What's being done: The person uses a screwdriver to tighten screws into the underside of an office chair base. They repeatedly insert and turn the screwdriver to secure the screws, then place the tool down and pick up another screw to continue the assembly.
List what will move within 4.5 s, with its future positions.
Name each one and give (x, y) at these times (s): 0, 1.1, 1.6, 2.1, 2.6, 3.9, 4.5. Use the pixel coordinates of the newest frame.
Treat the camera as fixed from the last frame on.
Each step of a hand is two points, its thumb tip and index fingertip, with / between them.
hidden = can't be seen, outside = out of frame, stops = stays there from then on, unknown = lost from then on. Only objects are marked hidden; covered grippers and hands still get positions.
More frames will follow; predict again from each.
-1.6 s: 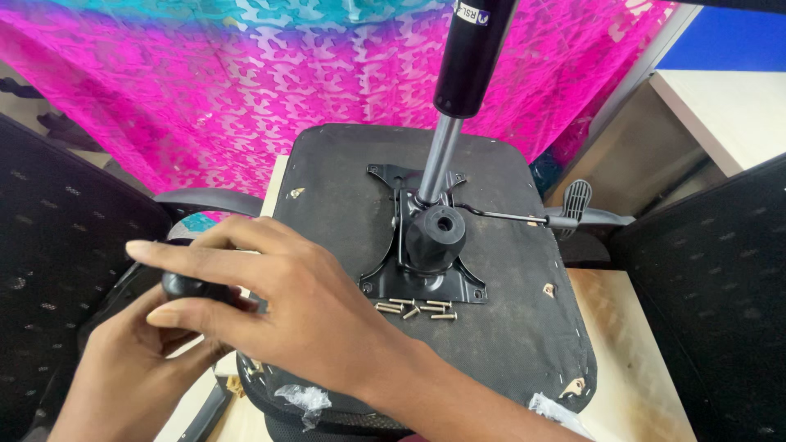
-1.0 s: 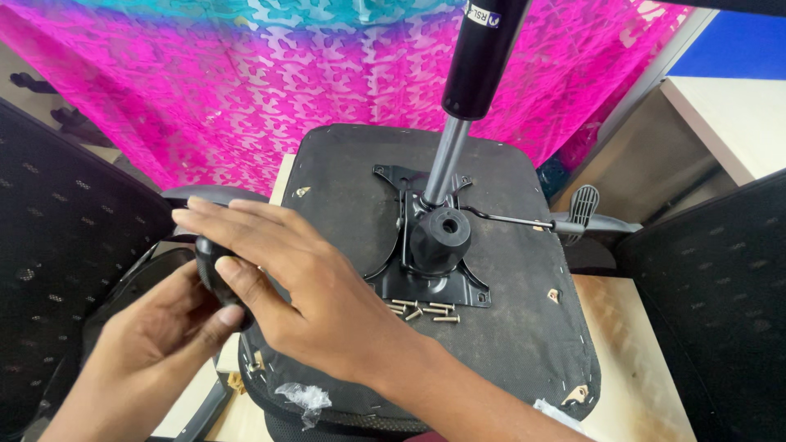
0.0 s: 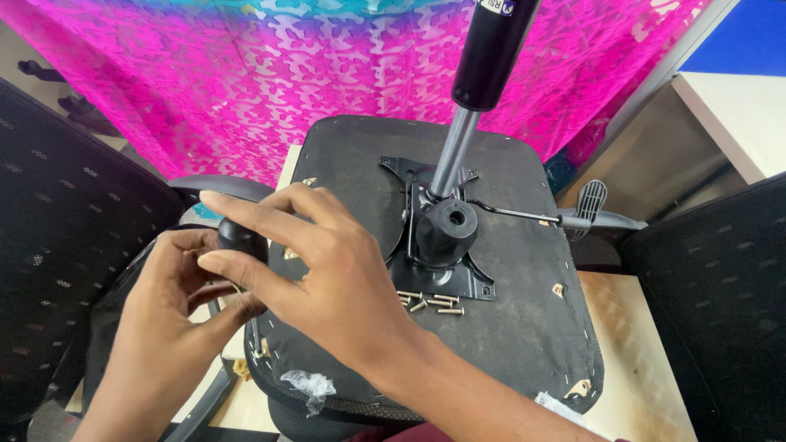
black-handled screwdriver: (243, 246) (227, 261) (237, 244) (233, 250) (242, 247) (257, 237) (256, 247)
left hand: (258, 290)/(224, 239) (248, 291)/(214, 250) (248, 297)/(236, 240) (243, 294)/(238, 246) (253, 289)/(218, 242) (260, 292)/(256, 239) (262, 291)/(233, 234)
right hand: (225, 274)/(221, 207) (209, 293)/(203, 220) (212, 263)/(200, 181) (231, 250)/(213, 160) (219, 274)/(213, 186) (260, 250)/(248, 154) (245, 273)/(232, 195)

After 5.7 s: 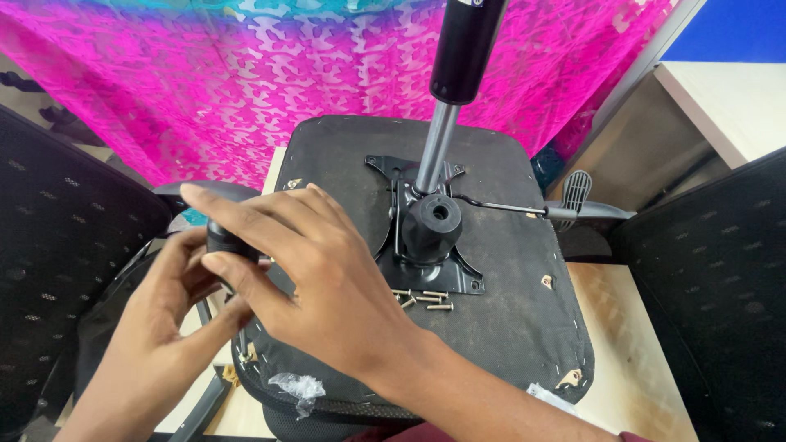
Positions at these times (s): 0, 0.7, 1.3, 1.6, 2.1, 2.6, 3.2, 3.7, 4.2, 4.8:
black-handled screwdriver: (230, 246) (235, 246) (239, 244) (225, 249) (235, 259) (238, 249) (214, 251) (225, 255) (231, 245) (227, 239)
left hand: (251, 303)/(234, 242) (249, 299)/(208, 236) (236, 288)/(222, 236) (240, 293)/(238, 251) (243, 299)/(224, 252) (260, 307)/(236, 239) (234, 294)/(225, 244) (237, 296)/(220, 249) (246, 294)/(220, 245) (241, 297)/(237, 246)
right hand: (211, 264)/(188, 185) (215, 266)/(200, 183) (219, 265)/(211, 169) (230, 255)/(205, 166) (199, 284)/(196, 182) (213, 272)/(197, 185) (204, 280)/(191, 199) (210, 282)/(195, 199) (218, 267)/(206, 183) (220, 248)/(219, 145)

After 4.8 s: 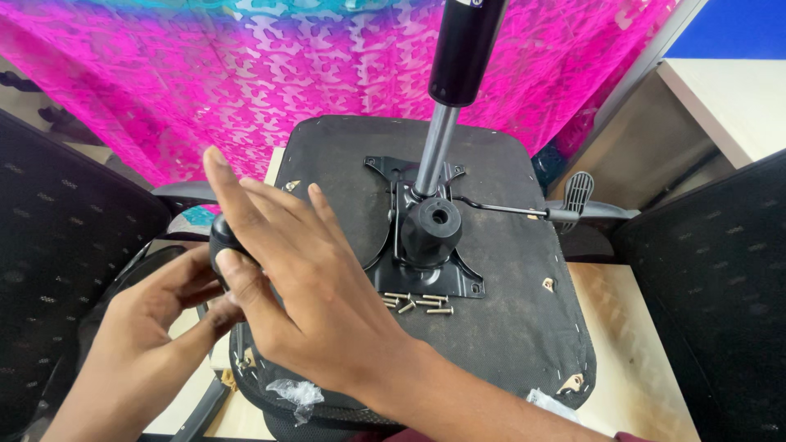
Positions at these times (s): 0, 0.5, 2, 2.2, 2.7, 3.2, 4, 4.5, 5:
black-handled screwdriver: (222, 246) (221, 242) (228, 245) (235, 252) (234, 253) (244, 241) (228, 253) (211, 262) (193, 275)
left hand: (239, 303)/(234, 250) (234, 295)/(217, 247) (239, 292)/(232, 235) (245, 290)/(226, 253) (251, 305)/(217, 234) (235, 297)/(228, 244) (242, 314)/(219, 246) (233, 318)/(230, 254) (234, 319)/(236, 265)
right hand: (213, 257)/(210, 151) (208, 268)/(202, 185) (224, 266)/(207, 175) (219, 285)/(214, 193) (213, 271)/(202, 198) (230, 258)/(203, 170) (207, 275)/(191, 209) (204, 285)/(173, 204) (203, 289)/(168, 220)

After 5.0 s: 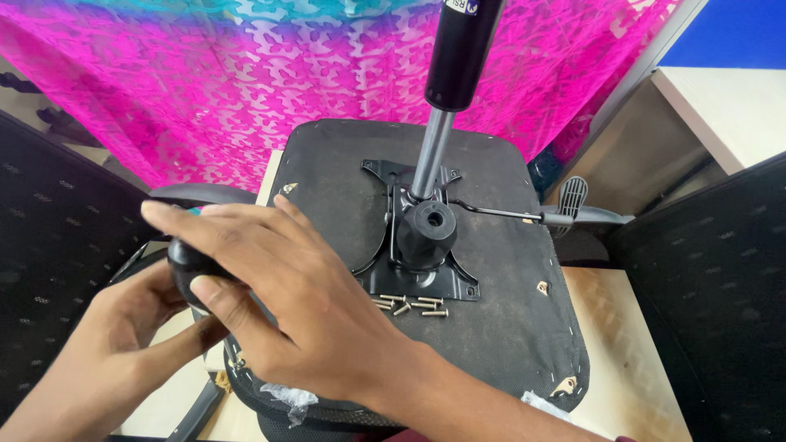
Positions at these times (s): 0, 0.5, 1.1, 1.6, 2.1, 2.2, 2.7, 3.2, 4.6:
black-handled screwdriver: (192, 274) (204, 265) (210, 267) (207, 268) (200, 274) (193, 270) (208, 257) (216, 264) (209, 278)
left hand: (231, 318)/(234, 265) (225, 316)/(225, 256) (231, 320)/(208, 266) (235, 315)/(215, 253) (214, 330)/(208, 256) (214, 327)/(230, 266) (217, 321)/(225, 270) (223, 315)/(216, 263) (244, 379)/(238, 376)
right hand: (201, 286)/(168, 218) (203, 293)/(179, 215) (180, 299)/(167, 200) (192, 299)/(170, 226) (182, 305)/(163, 223) (182, 307)/(167, 224) (203, 292)/(187, 207) (198, 299)/(186, 210) (194, 307)/(168, 242)

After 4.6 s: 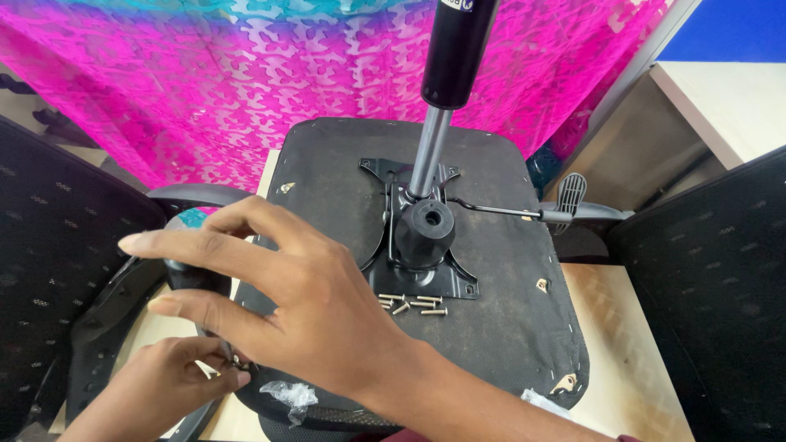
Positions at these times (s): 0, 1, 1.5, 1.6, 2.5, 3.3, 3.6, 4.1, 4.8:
black-handled screwdriver: (200, 281) (163, 294) (182, 288) (189, 287) (181, 289) (207, 286) (235, 254) (244, 257) (249, 254)
left hand: (241, 381)/(235, 378) (234, 373)/(222, 362) (252, 362)/(239, 344) (251, 367)/(227, 365) (243, 368)/(219, 369) (256, 369)/(230, 374) (242, 373)/(234, 368) (256, 361)/(231, 363) (244, 368)/(230, 358)
right hand: (185, 311)/(158, 246) (179, 322)/(135, 267) (158, 328)/(136, 256) (160, 319)/(131, 244) (172, 321)/(148, 255) (206, 276)/(154, 238) (225, 248)/(196, 220) (232, 251)/(198, 228) (237, 250)/(211, 230)

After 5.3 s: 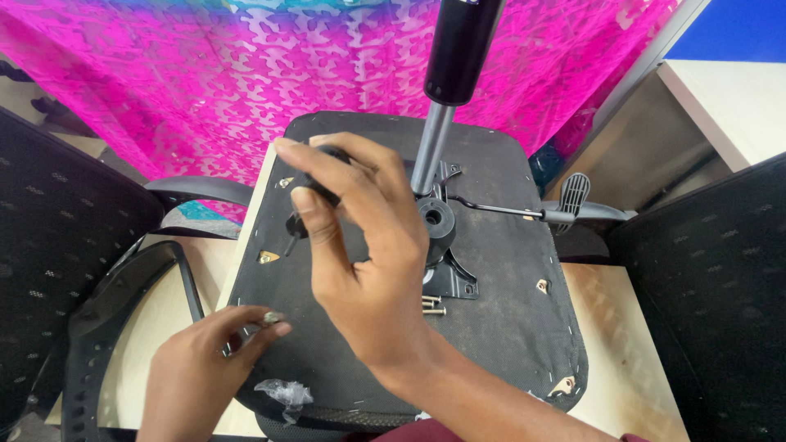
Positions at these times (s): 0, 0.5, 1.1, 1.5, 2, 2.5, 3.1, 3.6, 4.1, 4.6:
black-handled screwdriver: (312, 200) (343, 191) (301, 192) (289, 195) (280, 191) (270, 193) (270, 191) (259, 191) stops
left hand: (291, 329)/(267, 316) (375, 321)/(372, 300) (282, 275)/(248, 258) (272, 255)/(259, 254) (272, 260)/(261, 257) (275, 260)/(250, 247) (275, 260)/(251, 242) (273, 258)/(260, 254) stops
right hand: (300, 189)/(286, 150) (340, 166)/(332, 135) (288, 182)/(290, 138) (276, 187)/(276, 149) (259, 175)/(258, 133) (249, 171)/(232, 116) (257, 165)/(244, 124) (225, 170)/(223, 124) (245, 163)/(224, 127) (238, 164)/(216, 134)

